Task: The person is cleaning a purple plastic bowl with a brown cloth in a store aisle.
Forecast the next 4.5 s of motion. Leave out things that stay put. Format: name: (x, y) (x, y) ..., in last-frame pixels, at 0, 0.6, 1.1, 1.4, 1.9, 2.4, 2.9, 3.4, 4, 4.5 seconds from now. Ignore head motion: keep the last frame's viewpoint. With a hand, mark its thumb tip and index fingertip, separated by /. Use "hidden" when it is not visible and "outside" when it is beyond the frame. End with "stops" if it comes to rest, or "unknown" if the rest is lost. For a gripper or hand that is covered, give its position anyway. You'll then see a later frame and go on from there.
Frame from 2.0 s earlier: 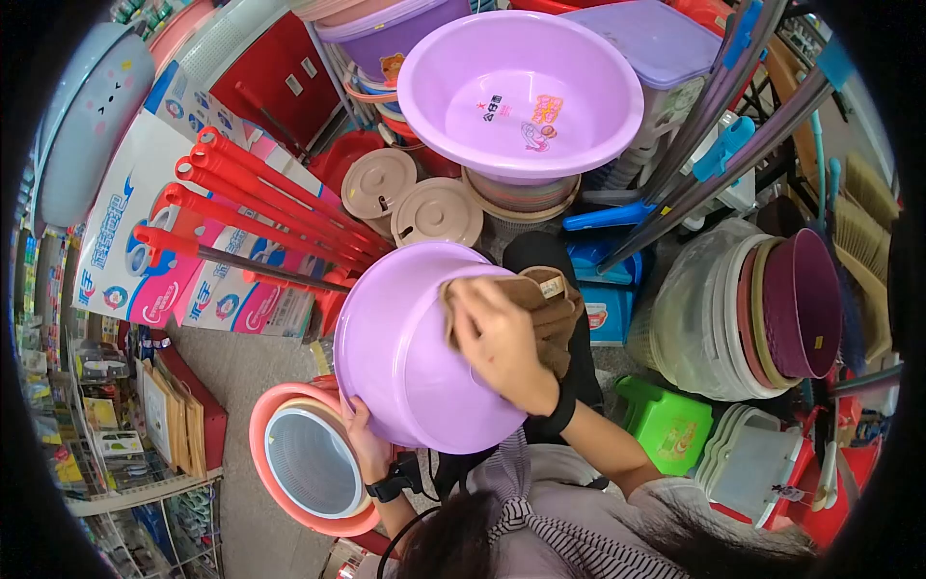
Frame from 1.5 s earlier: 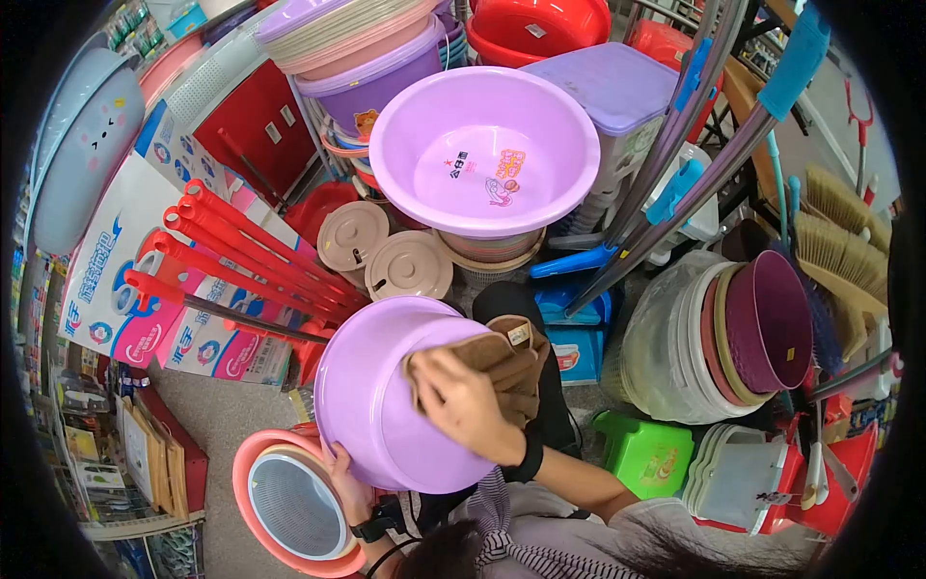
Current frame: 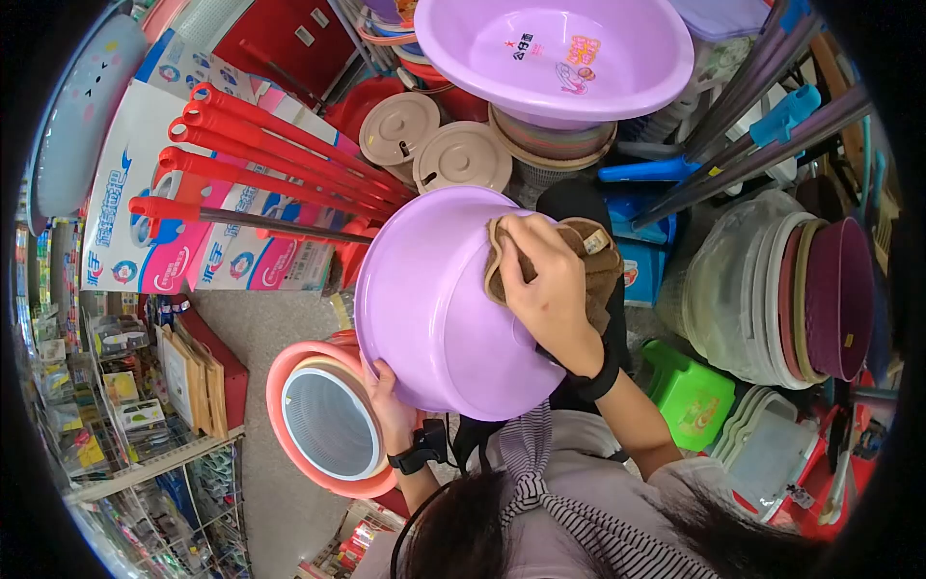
brown cloth: (572, 263) (556, 262) (553, 268) (561, 272) (574, 268) (571, 266) (571, 266) (564, 267) (546, 258) (571, 271)
right hand: (497, 255)/(492, 236) (487, 266)/(479, 245) (491, 281)/(482, 259) (496, 279)/(491, 258) (507, 270)/(502, 249) (507, 266)/(502, 245) (498, 277)/(493, 252) (505, 270)/(497, 247) (542, 236)/(540, 216) (513, 274)/(509, 250)

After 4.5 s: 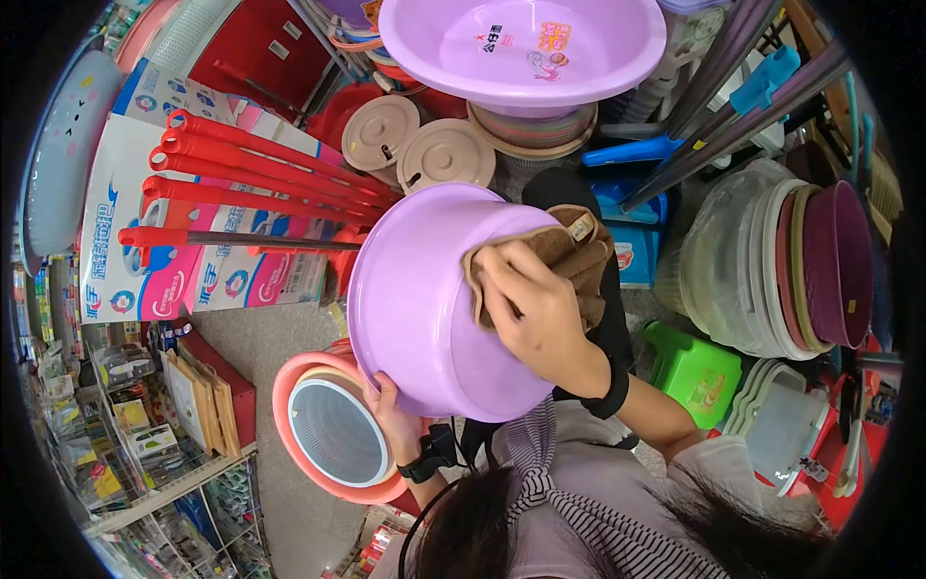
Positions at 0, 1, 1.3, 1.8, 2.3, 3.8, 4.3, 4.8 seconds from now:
purple plastic bowl: (456, 303) (456, 303) (462, 304) (463, 300) (470, 291) (455, 297) stops
brown cloth: (556, 261) (539, 253) (575, 244) (601, 243) (611, 212) (563, 260) (540, 281) (550, 267)
left hand: (372, 372)/(369, 346) (375, 375)/(372, 346) (373, 372)/(370, 346) (400, 396)/(398, 383) (402, 391)/(390, 374) (404, 392)/(380, 361) stops
right hand: (497, 269)/(490, 245) (533, 232)/(529, 210) (581, 212)/(578, 194) (639, 237)/(634, 222) (615, 215)/(607, 205) (498, 279)/(490, 255) (477, 318)/(464, 292) (481, 314)/(464, 287)

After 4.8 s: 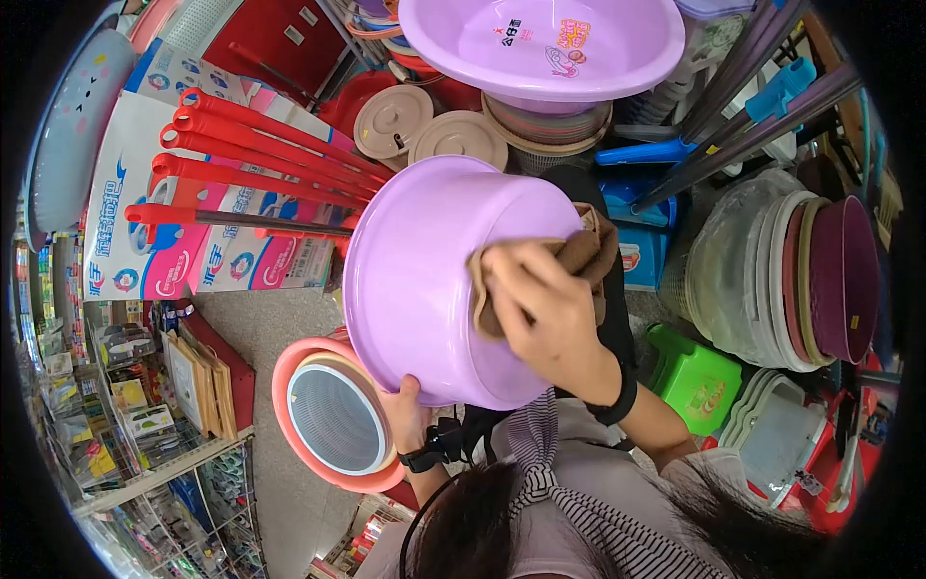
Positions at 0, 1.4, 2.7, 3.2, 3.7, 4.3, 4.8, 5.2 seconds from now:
brown cloth: (564, 261) (561, 266) (553, 280) (613, 269) (603, 234) (584, 224) (590, 250) (559, 264)
left hand: (406, 374)/(383, 343) (402, 380)/(382, 348) (399, 371)/(377, 350) (390, 386)/(386, 356) (343, 407)/(355, 369) (385, 395)/(387, 360) (392, 392)/(381, 355) (409, 390)/(387, 357)
right hand: (492, 305)/(477, 277) (486, 310)/(469, 284) (475, 326)/(461, 298) (642, 207)/(641, 191) (587, 235)/(585, 221) (590, 234)/(588, 222) (603, 237)/(603, 217) (486, 290)/(476, 267)

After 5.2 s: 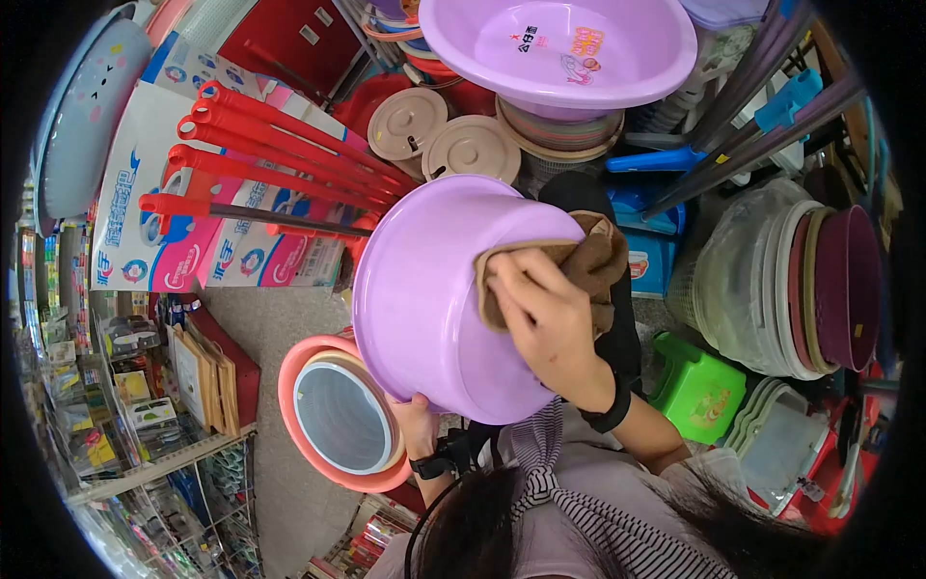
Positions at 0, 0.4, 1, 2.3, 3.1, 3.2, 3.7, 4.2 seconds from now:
right hand: (500, 289)/(491, 266) (495, 281)/(484, 255) (495, 291)/(486, 267) (511, 287)/(504, 264) (498, 297)/(490, 278) (504, 291)/(495, 272) (522, 253)/(522, 231) (515, 260)/(511, 236)

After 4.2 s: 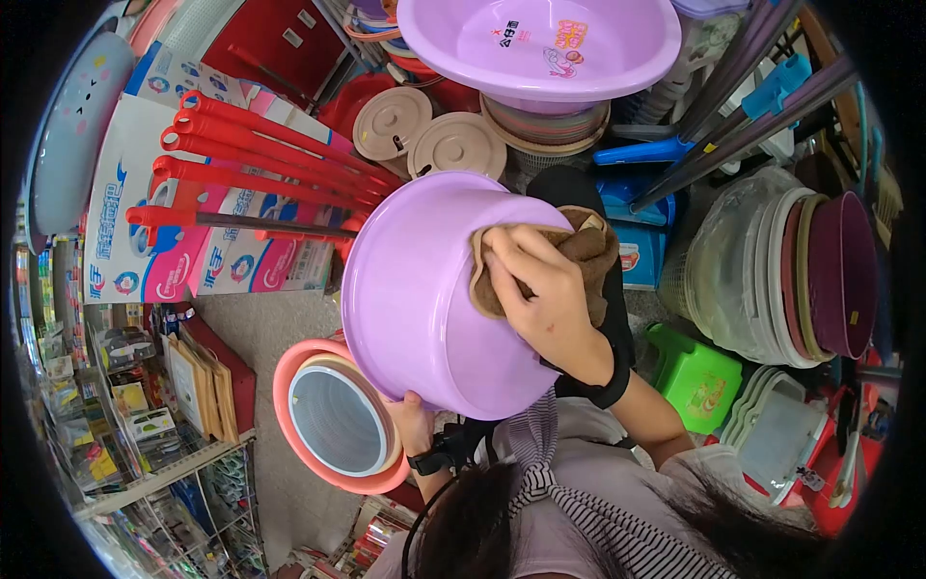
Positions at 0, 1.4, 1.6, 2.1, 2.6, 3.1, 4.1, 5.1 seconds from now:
brown cloth: (567, 255) (562, 257) (551, 254) (567, 249) (554, 253) (562, 257) (559, 252) (549, 282)
right hand: (499, 259)/(493, 234) (516, 244)/(512, 220) (527, 238)/(525, 212) (510, 246)/(508, 221) (530, 233)/(528, 207) (514, 247)/(508, 221) (502, 299)/(482, 275) (485, 346)/(468, 332)

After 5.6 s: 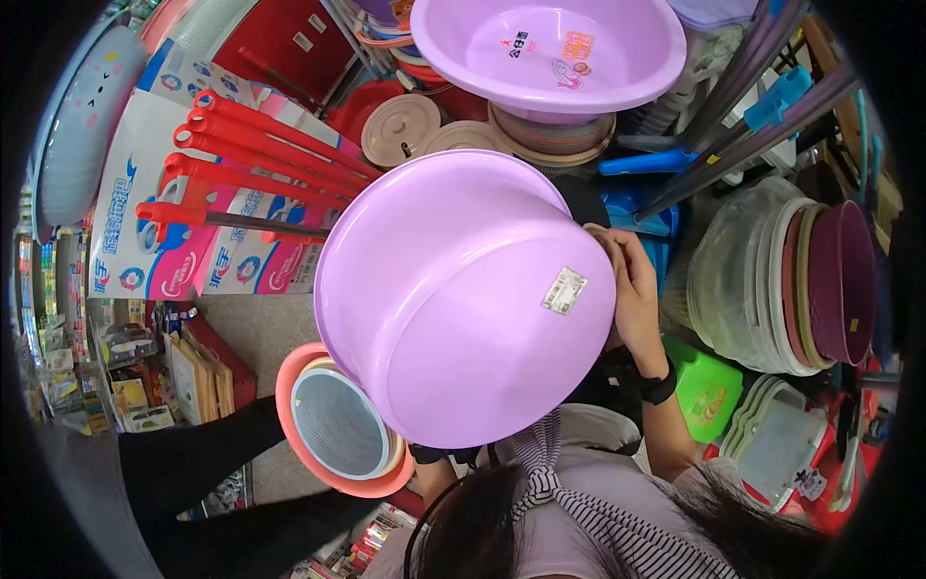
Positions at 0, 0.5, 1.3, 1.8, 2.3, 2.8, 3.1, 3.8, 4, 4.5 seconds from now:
brown cloth: (600, 242) (609, 240) (604, 267) (554, 274) (563, 266) (553, 267) (558, 250) (567, 262) (556, 270) (566, 262)
left hand: (374, 394)/(380, 363) (361, 405)/(386, 367) (393, 393)/(391, 362) (405, 390)/(391, 365) (412, 392)/(394, 367) (416, 398)/(399, 363) (421, 396)/(405, 365) (414, 395)/(398, 363) (410, 389)/(393, 365) (410, 388)/(388, 363)
right hand: (614, 244)/(604, 235) (610, 232)/(600, 227) (616, 236)/(609, 225) (495, 303)/(496, 285) (496, 300)/(496, 285) (490, 307)/(486, 288) (489, 284)/(490, 269) (516, 267)/(514, 251) (495, 308)/(491, 295) (506, 289)/(505, 273)

